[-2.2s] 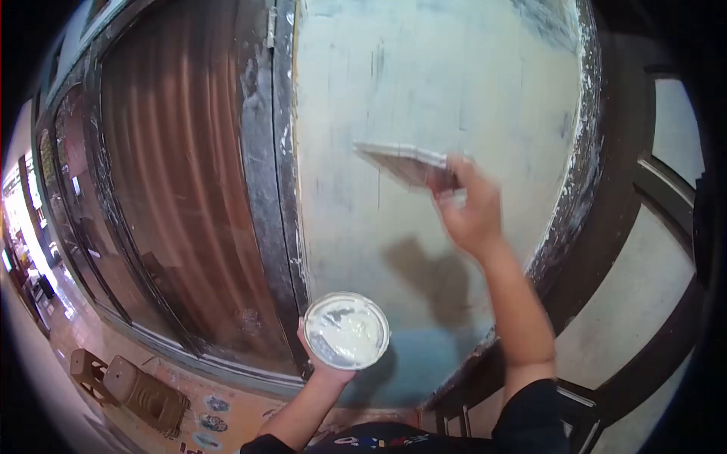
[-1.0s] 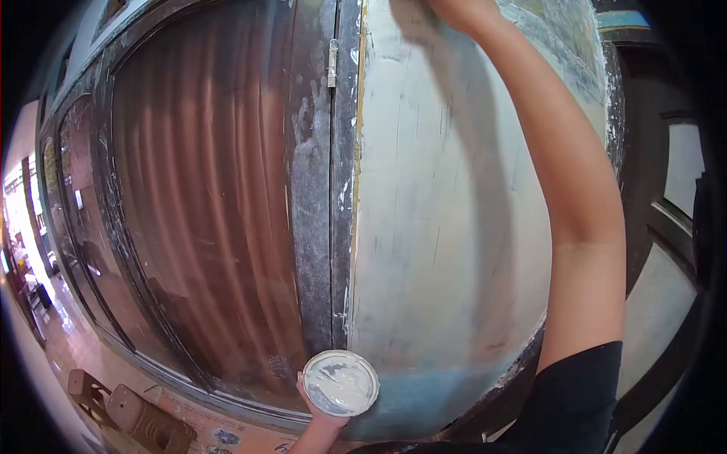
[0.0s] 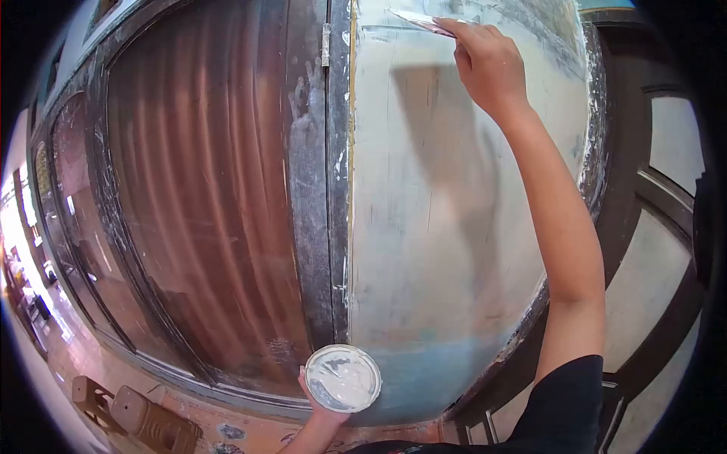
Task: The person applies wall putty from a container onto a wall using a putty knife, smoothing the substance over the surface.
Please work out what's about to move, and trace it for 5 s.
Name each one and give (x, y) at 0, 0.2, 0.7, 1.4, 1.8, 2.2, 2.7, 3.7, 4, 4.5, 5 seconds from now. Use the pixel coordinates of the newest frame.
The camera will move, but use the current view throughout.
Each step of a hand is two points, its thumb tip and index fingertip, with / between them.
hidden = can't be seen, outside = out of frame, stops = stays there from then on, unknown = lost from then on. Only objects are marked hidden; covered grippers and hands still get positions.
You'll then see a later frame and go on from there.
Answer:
round putty container: (343, 378) (347, 382) (345, 388) (372, 404) (377, 440) (348, 436) (335, 427) (389, 384) (380, 384) (359, 385) (351, 385)
red putty knife: (426, 23) (429, 6) outside (396, 87) (392, 197) (385, 310) (379, 364) (398, 361) (398, 349) (408, 318) (351, 375)
left hand: (299, 368)/(339, 350) (303, 370)/(342, 354) (302, 383)/(337, 366) (330, 395)/(366, 380) (334, 433)/(372, 416) (303, 427)/(343, 411) (294, 414)/(334, 402) (348, 371)/(380, 355) (339, 376)/(372, 356) (316, 379)/(350, 361) (313, 373)/(345, 359)
right hand: (465, 44)/(437, 21) (460, 23)/(445, 10) outside (407, 111)/(396, 99) (403, 225)/(388, 206) (392, 328)/(383, 318) (384, 383)/(377, 371) (409, 363)/(402, 347) (412, 344)/(404, 331) (419, 318)/(419, 307) (364, 381)/(359, 364)

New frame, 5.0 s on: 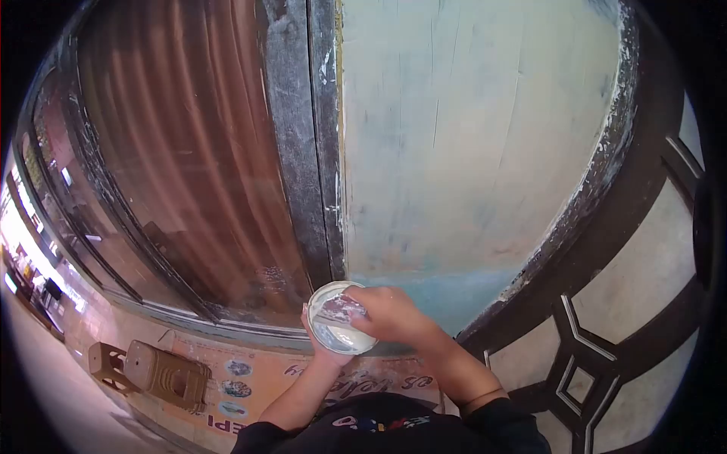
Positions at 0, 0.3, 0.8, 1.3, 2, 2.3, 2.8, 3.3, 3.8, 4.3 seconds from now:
round putty container: (343, 319) (340, 314) (337, 319) (335, 325) (337, 329) (338, 330) (326, 332) (341, 340) (362, 378) (345, 395)
red putty knife: (341, 309) (351, 270) (376, 227) (376, 248) (416, 106) outside hidden outside (388, 30) (383, 175)
right hand: (355, 316)/(350, 296) (373, 283)/(369, 264) (394, 248)/(383, 237) (383, 267)/(374, 258) (450, 138)/(437, 113) outside unknown

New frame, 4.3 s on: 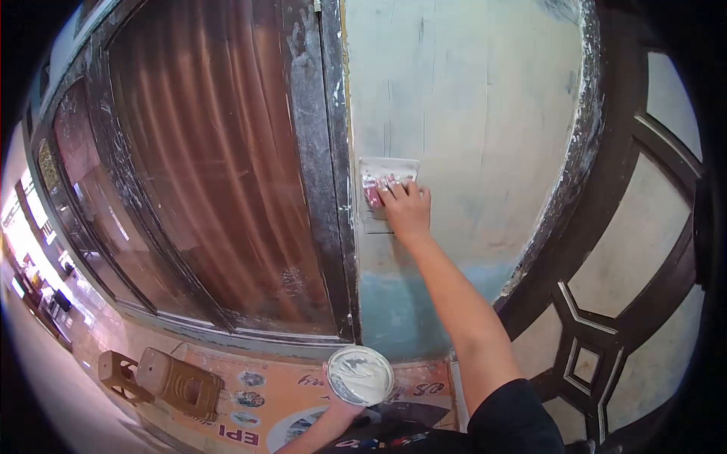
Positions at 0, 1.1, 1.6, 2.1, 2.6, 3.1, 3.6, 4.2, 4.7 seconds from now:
round putty container: (360, 376) (342, 356) (354, 340) (360, 343) (356, 347) (358, 341) (362, 333) (371, 306) (371, 312)
red putty knife: (385, 177) (396, 258) (396, 269) (393, 279) (379, 255) (378, 213) (383, 109) outside outside
left hand: (323, 363)/(358, 350) (306, 342)/(342, 331) (321, 323)/(357, 315) (326, 334)/(355, 321) (320, 339)/(351, 325) (324, 332)/(354, 318) (327, 325)/(356, 311) (331, 302)/(361, 285) unknown
right hand: (391, 199)/(382, 185) (402, 273)/(403, 261) (421, 264)/(417, 252) (408, 271)/(407, 266) (394, 251)/(396, 251) (394, 205)/(395, 203) (392, 95)/(399, 86) outside unknown

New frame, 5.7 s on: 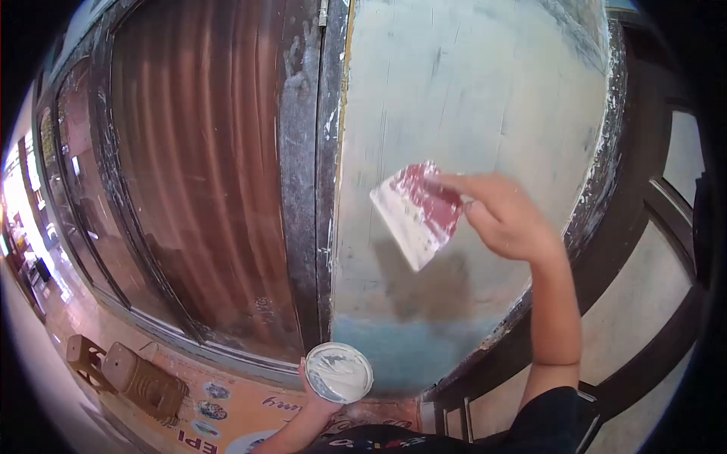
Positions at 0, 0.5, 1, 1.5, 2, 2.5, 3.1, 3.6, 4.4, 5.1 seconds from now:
round putty container: (338, 373) (341, 345) (375, 329) (397, 326) (395, 319) (375, 307) (355, 306) (339, 311) hidden hidden
red putty knife: (417, 212) (382, 318) (422, 303) (420, 310) (451, 280) (412, 278) (509, 41) hidden hidden outside
left hand: (299, 360)/(335, 347) (299, 330)/(338, 313) (330, 315)/(371, 297) (357, 318)/(390, 297) (348, 313)/(382, 291) (327, 295)/(367, 275) (307, 290)/(350, 271) (294, 299)/(333, 281) unknown
right hand: (470, 206)/(438, 181) (418, 320)/(399, 295) (439, 289)/(439, 289) (433, 302)/(430, 292) (461, 293)/(464, 283) (430, 283)/(434, 275) (528, 58)/(527, 55) outside outside outside

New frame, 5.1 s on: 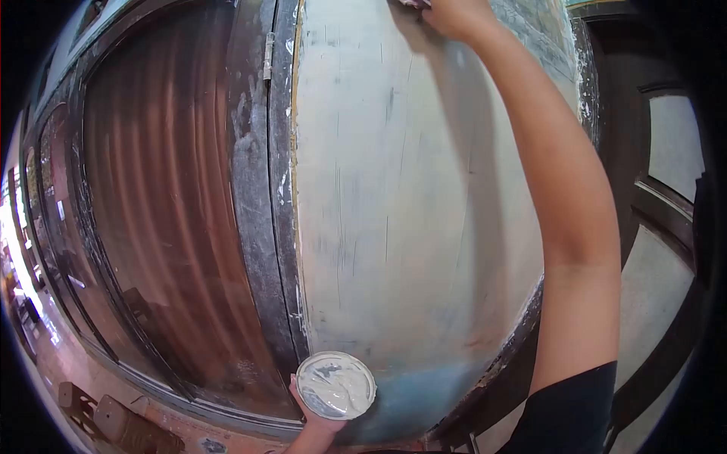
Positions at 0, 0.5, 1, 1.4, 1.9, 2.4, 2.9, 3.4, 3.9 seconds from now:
round putty container: hidden (382, 404) (347, 424) (330, 435) (323, 443) (330, 440) (338, 427) (349, 417) (361, 412)
red putty knife: (411, 2) (410, 42) (404, 142) (397, 265) (381, 368) (391, 355) (512, 38) (461, 38) (448, 160)
right hand: (428, 6)/(422, 2) (431, 69)/(414, 55) (416, 168)/(407, 157) (401, 293)/(393, 283) (382, 381)/(378, 373) (404, 372)/(397, 361) (528, 67)/(519, 44) (480, 49)/(473, 46) (462, 190)/(454, 181)

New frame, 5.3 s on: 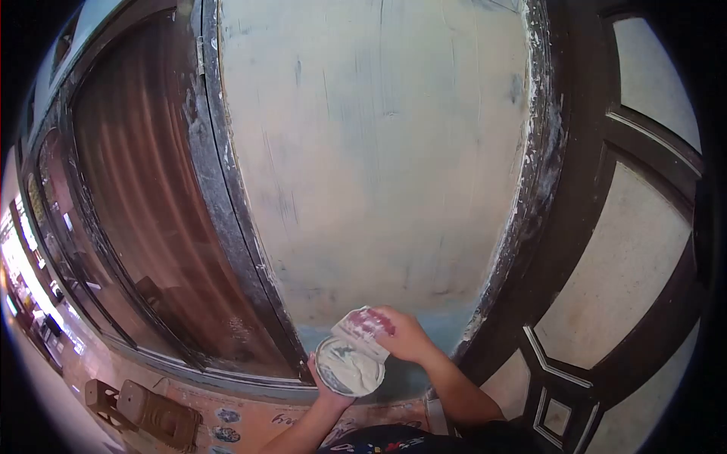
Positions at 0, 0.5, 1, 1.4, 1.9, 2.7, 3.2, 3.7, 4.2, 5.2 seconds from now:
round putty container: (350, 367) (361, 360) (313, 349) (272, 351) (251, 350) (256, 357) (259, 359) (261, 361) (264, 359) (262, 384)
red putty knife: (363, 331) (365, 341) (343, 286) (232, 28) (268, 142) (321, 334) (283, 168) (266, 126) (254, 91) (320, 342)
left hand: (309, 352)/(343, 338) (321, 349)/(352, 331) (271, 344)/(303, 323) (233, 342)/(265, 325) (217, 341)/(245, 326) (225, 344)/(253, 336) unknown
right hand: (380, 331)/(377, 309) (377, 340)/(371, 322) (356, 289)/(356, 274) (265, 39)/(250, 30) (281, 171)/(266, 156) (323, 350)/(319, 343) (310, 193)/(292, 179) outside (272, 112)/(257, 102) (325, 358)/(321, 344)

